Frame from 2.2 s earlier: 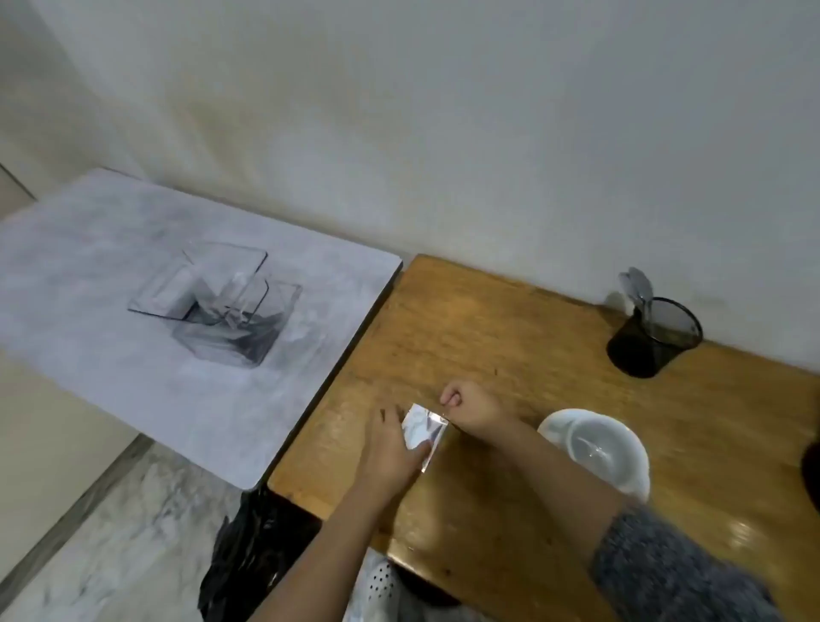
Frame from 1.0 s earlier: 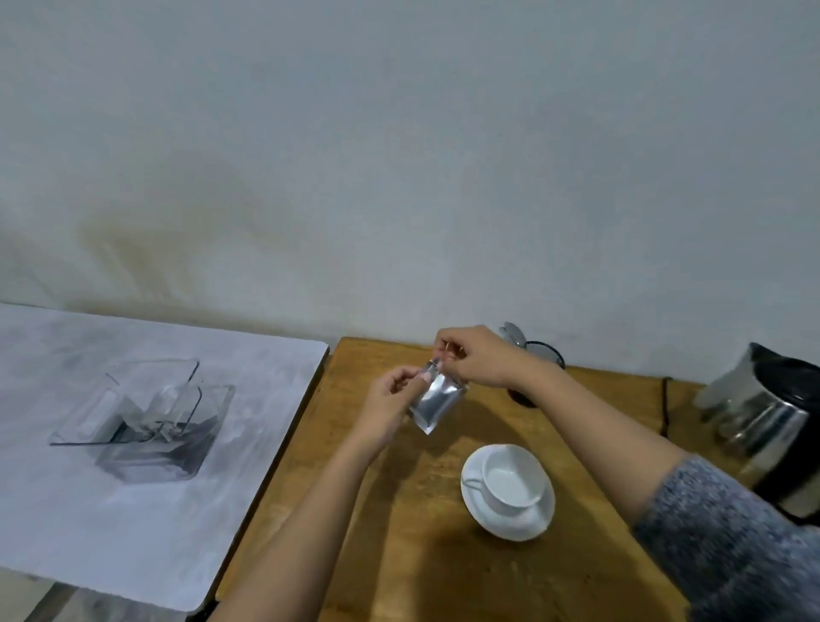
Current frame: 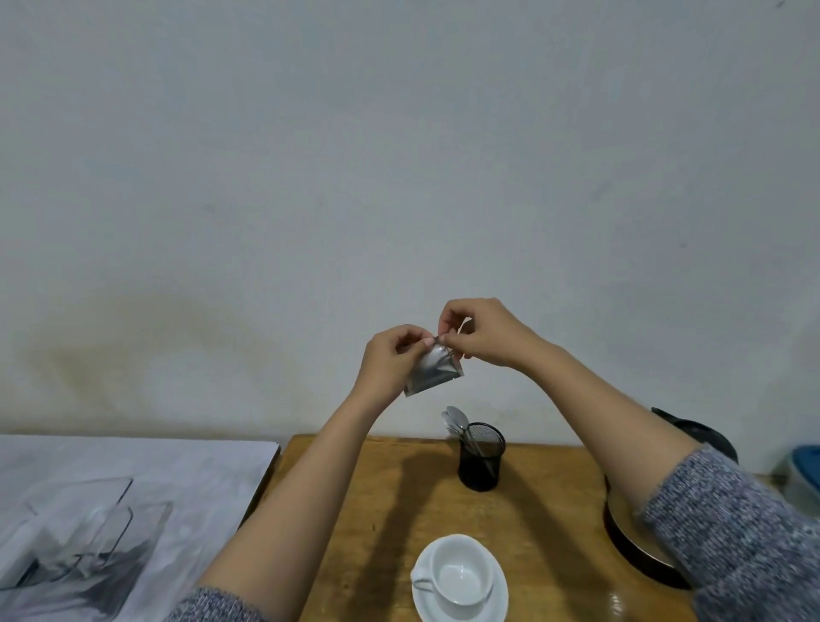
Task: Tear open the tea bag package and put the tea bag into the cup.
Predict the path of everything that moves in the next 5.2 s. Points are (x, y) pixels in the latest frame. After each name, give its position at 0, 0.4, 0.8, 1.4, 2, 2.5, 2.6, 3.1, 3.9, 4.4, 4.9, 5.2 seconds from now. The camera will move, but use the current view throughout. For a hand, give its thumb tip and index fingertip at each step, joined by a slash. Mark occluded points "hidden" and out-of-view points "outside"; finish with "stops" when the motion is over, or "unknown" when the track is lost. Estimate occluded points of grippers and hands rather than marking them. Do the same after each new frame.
silver foil sachet: (432, 367) (438, 371) (428, 377) (420, 380) (390, 396) (362, 407) (363, 413) (371, 422) (343, 427) (352, 417) (333, 487) (302, 544)
thin silver foil strip: hidden hidden hidden hidden hidden hidden hidden hidden hidden (359, 372) (410, 393) (374, 535)
left hand: (431, 340)/(437, 345) (432, 340)/(441, 346) (423, 349)/(433, 356) (407, 346)/(414, 355) (390, 363)/(399, 371) (359, 376)/(369, 383) (360, 383)/(367, 388) (372, 396)/(376, 397) (347, 397)/(352, 400) (360, 389)/(363, 394) (339, 459)/(344, 460) (308, 517)/(311, 520)
right hand: (447, 339)/(444, 341) (450, 339)/(442, 345) (439, 350)/(429, 353) (423, 346)/(418, 353) (395, 364)/(395, 372) (378, 387)/(377, 394) (386, 372)/(382, 381) (374, 365)/(370, 374) (348, 372)/(344, 377) (370, 354)/(363, 359) (427, 374)/(416, 374) (386, 513)/(377, 513)

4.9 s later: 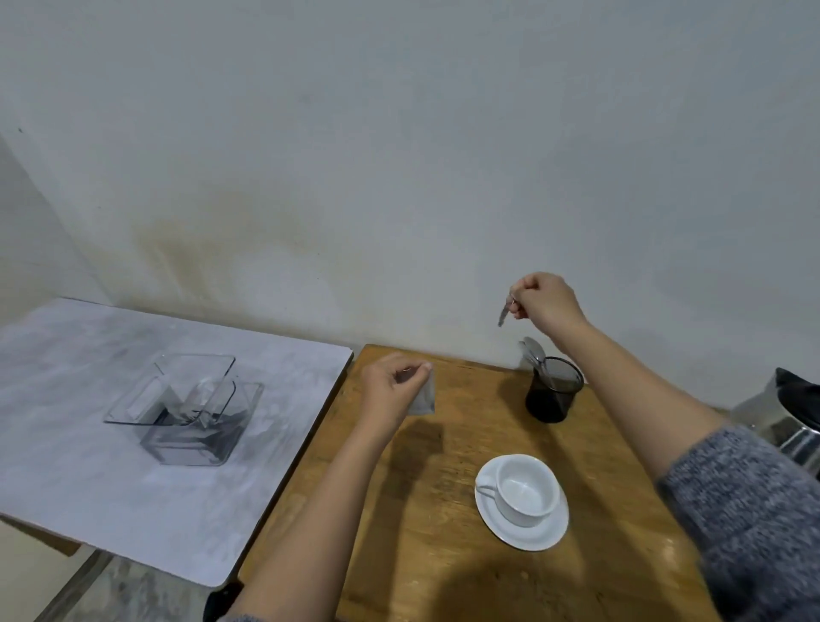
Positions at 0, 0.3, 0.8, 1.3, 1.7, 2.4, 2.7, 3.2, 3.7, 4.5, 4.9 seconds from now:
silver foil sachet: (419, 390) (384, 434) (333, 483) (381, 440) (504, 402) (544, 466) (539, 475) (531, 475) (522, 473) stops
thin silver foil strip: (505, 312) (448, 439) (404, 504) stops
left hand: (427, 365)/(430, 367) (390, 413)/(392, 415) (340, 462)/(343, 455) (387, 420)/(389, 417) (508, 377)/(507, 383) (535, 455)/(537, 449) (521, 457)/(525, 462) (512, 466)/(514, 474) (505, 466)/(510, 465) (513, 469)/(519, 469) (507, 470)/(510, 474)
right hand: (523, 295)/(511, 294) (459, 423)/(451, 422) (411, 490)/(404, 487) (396, 481)/(395, 456) (502, 412)/(502, 406) (554, 465)/(563, 468) (546, 468)/(548, 466) (539, 460)/(533, 460) (535, 460)/(534, 466) (538, 466)/(537, 470) (536, 469)/(535, 472)

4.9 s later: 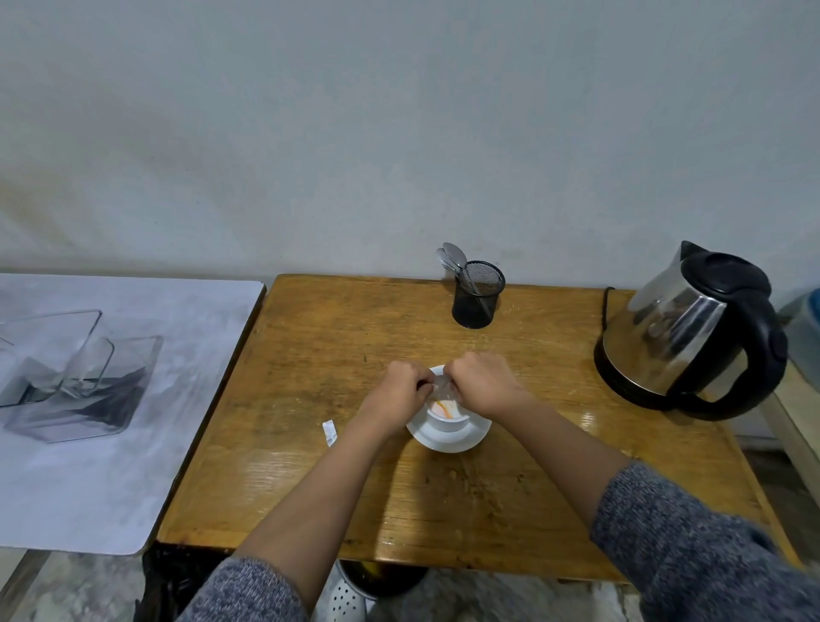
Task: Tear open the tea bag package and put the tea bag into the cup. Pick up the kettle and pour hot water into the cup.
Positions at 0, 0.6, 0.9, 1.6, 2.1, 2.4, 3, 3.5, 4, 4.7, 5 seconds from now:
silver foil sachet: (442, 387) (437, 380) (381, 361) (325, 450) (333, 448) (323, 453) stops
steel electric kettle with black handle: (685, 332) (685, 332) (685, 332) (685, 332) (685, 332) (685, 332) (680, 330) (683, 326) (655, 285) (553, 374) (554, 385)
left hand: (428, 384)/(432, 387) (419, 382)/(415, 395) (369, 377)/(364, 385) (311, 461)/(313, 463) (321, 456)/(312, 442) (384, 395)/(385, 385) (404, 396)/(413, 393) (406, 396)/(417, 397) (411, 398)/(418, 397) (412, 401)/(417, 391) (413, 400)/(418, 389)
right hand: (457, 378)/(457, 381) (446, 382)/(444, 374) (402, 362)/(406, 352) (349, 445)/(342, 451) (367, 455)/(360, 441) (540, 324)/(529, 313) (806, 341)/(748, 342) (803, 336)/(764, 339) (819, 263)/(777, 282) (625, 299)/(636, 343) (595, 305)/(615, 342)

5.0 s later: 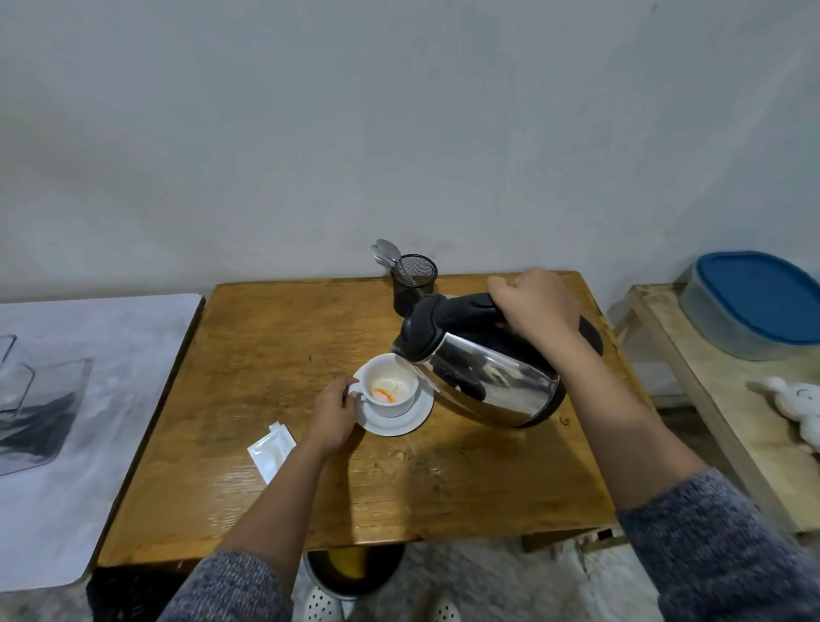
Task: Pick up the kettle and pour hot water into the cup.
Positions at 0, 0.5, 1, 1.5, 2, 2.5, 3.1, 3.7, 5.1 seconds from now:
right hand: (499, 281)/(515, 311) (481, 287)/(496, 318) stops

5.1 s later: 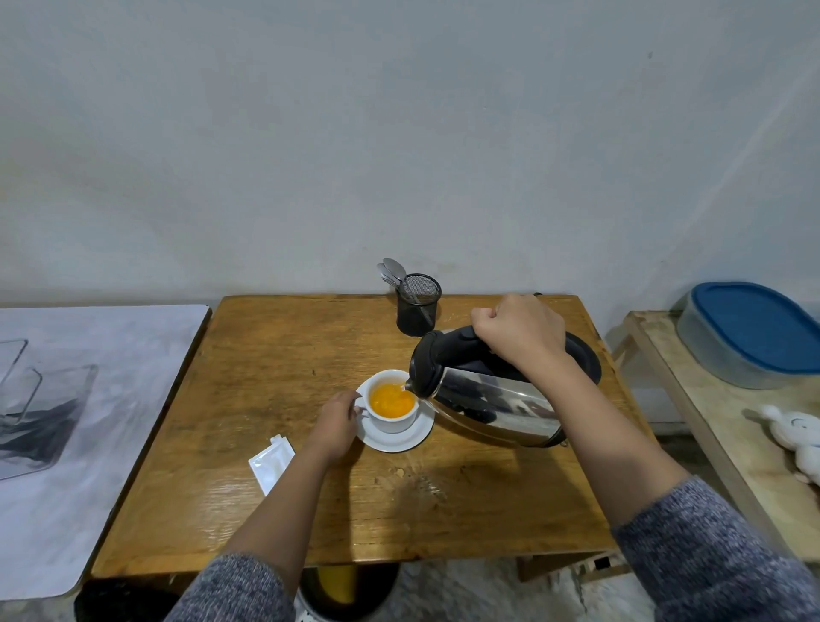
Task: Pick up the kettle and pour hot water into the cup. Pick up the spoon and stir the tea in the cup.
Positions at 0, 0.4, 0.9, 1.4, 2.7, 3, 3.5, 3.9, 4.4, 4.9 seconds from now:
steel electric kettle with black handle: (488, 386) (487, 387) (490, 386) (492, 392) (579, 326) (580, 325) (575, 324) (589, 325) stops
right hand: (487, 309)/(503, 337) (483, 312)/(500, 337) (485, 310)/(501, 336) (507, 314)/(519, 343) (672, 333)/(646, 336) (668, 333)/(645, 336) (665, 329)/(634, 337) (546, 301)/(534, 287) (420, 296)/(419, 297) (422, 292)/(425, 294)

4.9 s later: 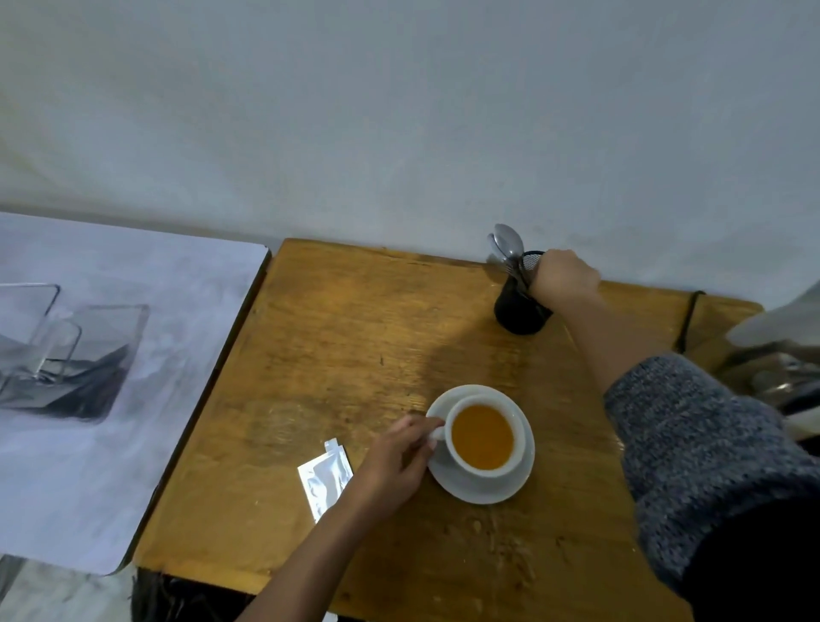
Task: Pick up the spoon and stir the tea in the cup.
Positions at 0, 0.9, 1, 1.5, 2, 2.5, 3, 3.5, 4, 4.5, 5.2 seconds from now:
metal spoon: (518, 262) (562, 260) (573, 328) (515, 450) (498, 457) (504, 429) (496, 428) (485, 448) (504, 434) (500, 430) (511, 442)
right hand: (539, 280)/(543, 283) (608, 285)/(601, 277) (617, 339)/(618, 330) (513, 450)/(502, 443) (495, 450)/(490, 455) (502, 417)/(494, 418) (481, 418)/(473, 412) (482, 442)/(477, 443) (498, 426)/(495, 429) (497, 419)/(504, 436) (510, 430)/(502, 431)

